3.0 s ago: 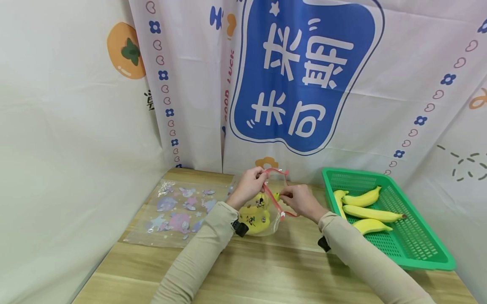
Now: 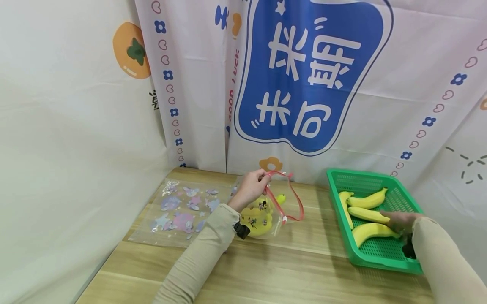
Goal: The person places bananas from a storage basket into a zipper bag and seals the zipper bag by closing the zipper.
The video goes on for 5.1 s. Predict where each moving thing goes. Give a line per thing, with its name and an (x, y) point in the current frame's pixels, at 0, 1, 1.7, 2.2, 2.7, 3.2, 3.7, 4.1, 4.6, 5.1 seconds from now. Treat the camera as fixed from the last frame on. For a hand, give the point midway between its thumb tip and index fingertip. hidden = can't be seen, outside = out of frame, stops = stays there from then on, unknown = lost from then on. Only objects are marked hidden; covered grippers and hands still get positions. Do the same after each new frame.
yellow banana: (373, 230) (372, 232) (372, 231) (373, 228) (374, 220) (378, 210) (372, 200) (361, 190) (333, 182) (309, 184)
right hand: (377, 218) (372, 225) (367, 224) (365, 221) (368, 211) (379, 203) (373, 195) (363, 184) (337, 178) (314, 180)

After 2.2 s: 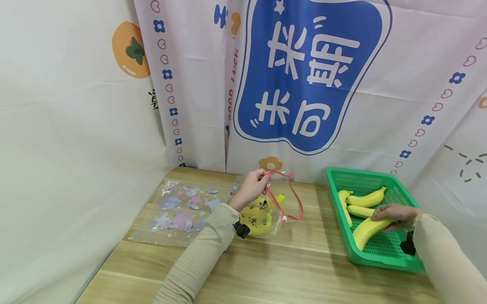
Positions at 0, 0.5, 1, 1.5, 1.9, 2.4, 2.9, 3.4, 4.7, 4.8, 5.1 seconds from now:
yellow banana: (371, 226) (372, 218) (375, 208) (369, 198) (358, 188) (331, 181) (307, 182) (297, 188) (271, 200) (270, 201) (266, 203)
right hand: (364, 220) (367, 210) (378, 202) (372, 193) (362, 183) (336, 176) (313, 178) (300, 184) (275, 196) (275, 197) (275, 200)

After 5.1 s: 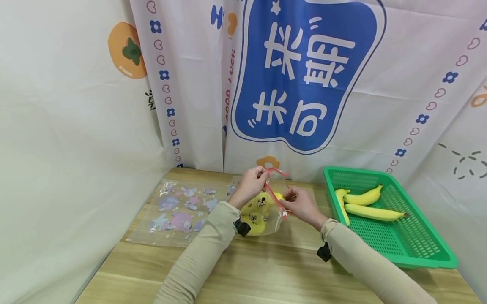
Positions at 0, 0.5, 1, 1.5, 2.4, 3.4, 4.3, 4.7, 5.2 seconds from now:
clear Mickey Mouse bag with red zipper: (262, 206) (262, 206) (262, 207) (264, 205) (269, 200) (282, 204) (282, 202) (278, 198) (275, 195)
left hand: (263, 175) (264, 176) (265, 175) (265, 172) (270, 156) (271, 161) (254, 164) (243, 163) (238, 162)
right hand: (273, 199) (272, 200) (270, 215) (272, 220) (285, 206) (306, 178) (308, 177) (311, 173) (305, 175)

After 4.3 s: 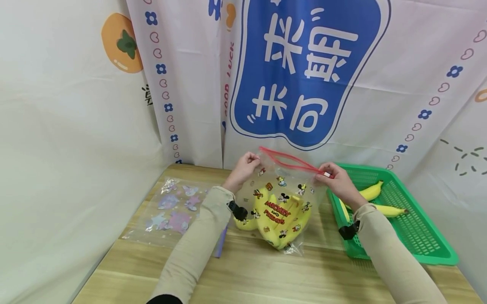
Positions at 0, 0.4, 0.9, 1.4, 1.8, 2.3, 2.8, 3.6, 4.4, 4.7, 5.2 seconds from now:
clear Mickey Mouse bag with red zipper: (282, 199) (277, 196) (275, 193) (275, 186) (277, 187) (274, 190) (275, 190) (280, 195) (281, 197) stops
left hand: (253, 161) (242, 160) (237, 159) (237, 153) (237, 157) (233, 157) (245, 145) (284, 156) (291, 161) (294, 161) (296, 164)
right hand: (309, 174) (311, 171) (305, 172) (306, 168) (307, 165) (305, 163) (301, 162) (300, 163) stops

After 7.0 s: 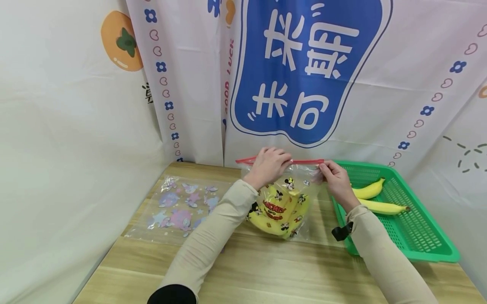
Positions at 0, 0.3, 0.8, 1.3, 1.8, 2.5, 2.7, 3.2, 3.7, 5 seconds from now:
clear Mickey Mouse bag with red zipper: (282, 198) (281, 198) (281, 197) (281, 197) (281, 197) (280, 196) (281, 196) (281, 196) (281, 196) (284, 187)
left hand: (286, 162) (281, 162) (273, 163) (267, 164) (262, 162) (255, 162) (253, 162) (248, 163) (243, 163) (238, 153)
right hand: (312, 166) (313, 166) (315, 166) (315, 167) (315, 166) (316, 166) (317, 166) (317, 167) (318, 167) (320, 156)

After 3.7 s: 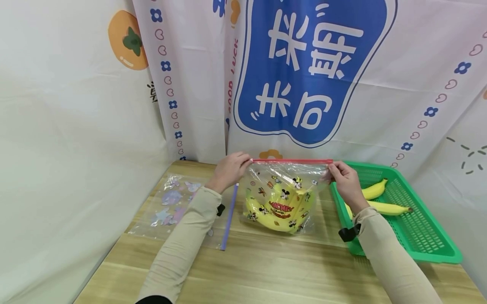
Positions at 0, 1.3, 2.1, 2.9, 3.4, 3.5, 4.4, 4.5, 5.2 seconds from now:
clear Mickey Mouse bag with red zipper: (283, 195) (287, 186) (289, 161) stops
clear pastel-print bag with purple zipper: (180, 208) (180, 208) (180, 208) (180, 208) (180, 208) (180, 208) (188, 207) (188, 207) (194, 203)
left hand: (246, 162) (241, 152) (245, 134) (247, 131) (238, 157) (233, 165) (227, 200) (227, 199) (229, 187)
right hand: (321, 167) (323, 156) (322, 138) (324, 141) (311, 161) (306, 169) (285, 204) stops

